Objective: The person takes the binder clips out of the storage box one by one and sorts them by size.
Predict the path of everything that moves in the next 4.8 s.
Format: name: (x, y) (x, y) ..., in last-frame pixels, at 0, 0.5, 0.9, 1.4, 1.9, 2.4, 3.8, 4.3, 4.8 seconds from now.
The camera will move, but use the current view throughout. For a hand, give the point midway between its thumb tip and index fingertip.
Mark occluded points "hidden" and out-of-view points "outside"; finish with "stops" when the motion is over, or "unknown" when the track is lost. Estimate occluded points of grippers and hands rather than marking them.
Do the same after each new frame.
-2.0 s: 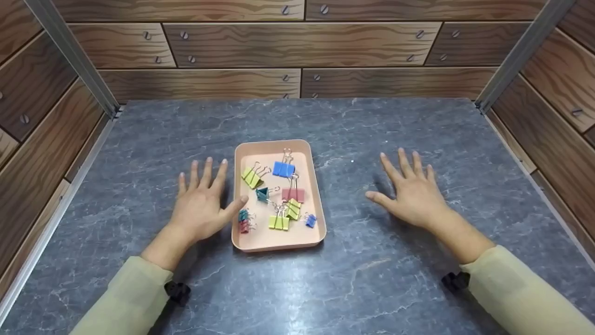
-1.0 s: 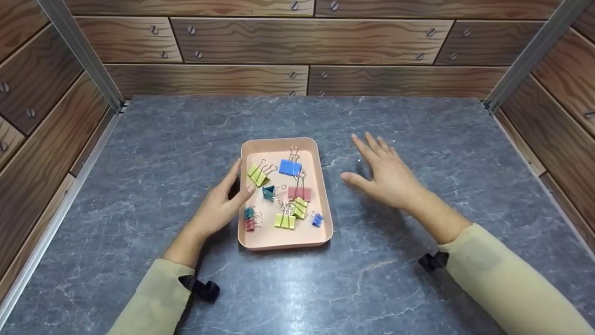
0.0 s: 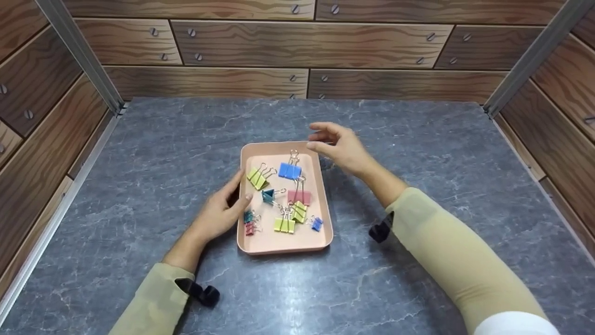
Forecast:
large blue binder clip: (290, 171) (290, 171) (290, 171) (290, 170) (295, 156) (331, 142) (340, 153) (340, 152) (335, 153)
right hand: (317, 142) (305, 151) (301, 156) (300, 158) (305, 144) (341, 130) (349, 144) stops

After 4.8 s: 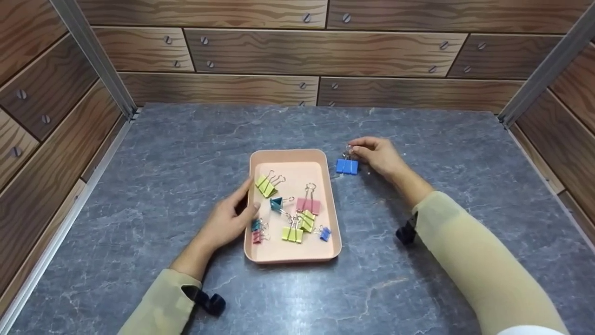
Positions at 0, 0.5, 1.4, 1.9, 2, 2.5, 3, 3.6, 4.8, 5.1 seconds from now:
large pink binder clip: (309, 205) (309, 205) (309, 205) (309, 205) (309, 205) (309, 205) (309, 205) (308, 205) (340, 164) (359, 156)
right hand: (358, 152) (368, 143) (337, 161) (325, 178) (325, 179) (323, 182) (321, 184) (318, 188) (350, 147) (368, 138)

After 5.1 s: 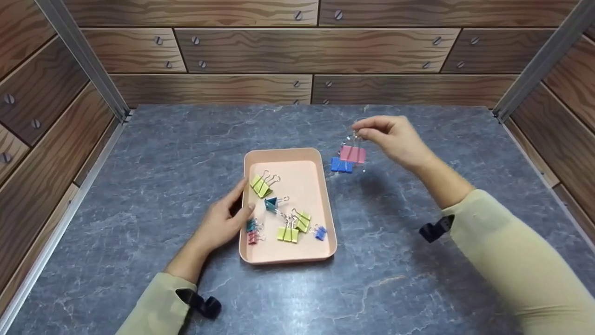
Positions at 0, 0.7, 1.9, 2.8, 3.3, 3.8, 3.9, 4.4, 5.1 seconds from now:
large pink binder clip: (352, 154) (373, 151) (377, 165) stops
right hand: (362, 136) (383, 135) (384, 150) (387, 146) (383, 134) (345, 131) (337, 133) (301, 150) (284, 165)

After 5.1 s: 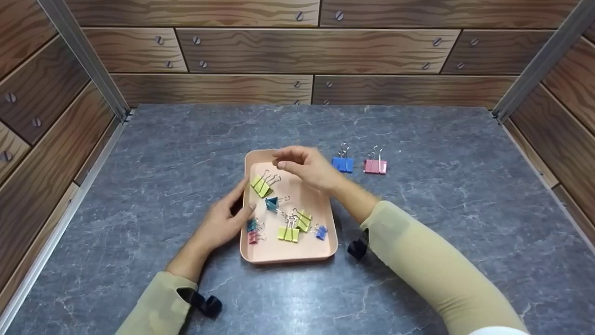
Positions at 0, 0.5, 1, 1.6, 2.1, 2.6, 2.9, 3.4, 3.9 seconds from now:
large yellow-green binder clip: (261, 186) (261, 186) (261, 186) (260, 186) (261, 186) (269, 174) (284, 167) (319, 155) (360, 145)
right hand: (285, 165) (281, 173) (278, 180) (279, 182) (279, 181) (287, 169) (301, 161) (334, 148) (374, 137)

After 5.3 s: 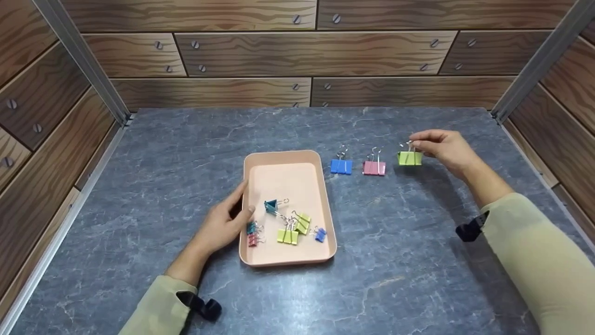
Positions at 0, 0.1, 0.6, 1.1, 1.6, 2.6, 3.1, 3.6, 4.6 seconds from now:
large yellow-green binder clip: (410, 158) (408, 159) (402, 164) (400, 168) stops
right hand: (415, 147) (414, 148) (408, 153) (406, 155) (406, 156) (412, 147) (394, 135) (358, 147) (312, 185)

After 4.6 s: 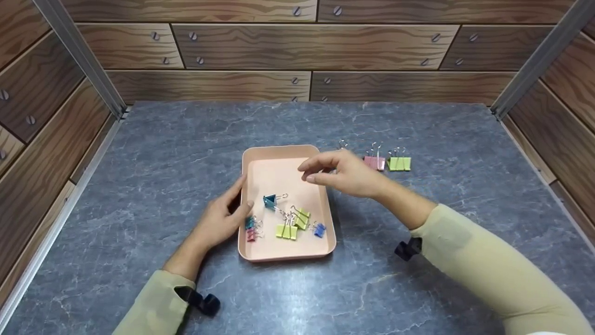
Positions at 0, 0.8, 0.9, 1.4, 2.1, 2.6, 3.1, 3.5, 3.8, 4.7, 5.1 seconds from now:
medium yellow-green binder clip: (301, 219) (301, 219) (301, 219) (301, 219) (303, 222) (304, 213) (318, 196) (336, 176) (345, 170) (347, 175) (345, 180)
right hand: (311, 180) (303, 202) (303, 204) (300, 213) (301, 216) (302, 206) (318, 188) (339, 167) (349, 158) (355, 165) (355, 169)

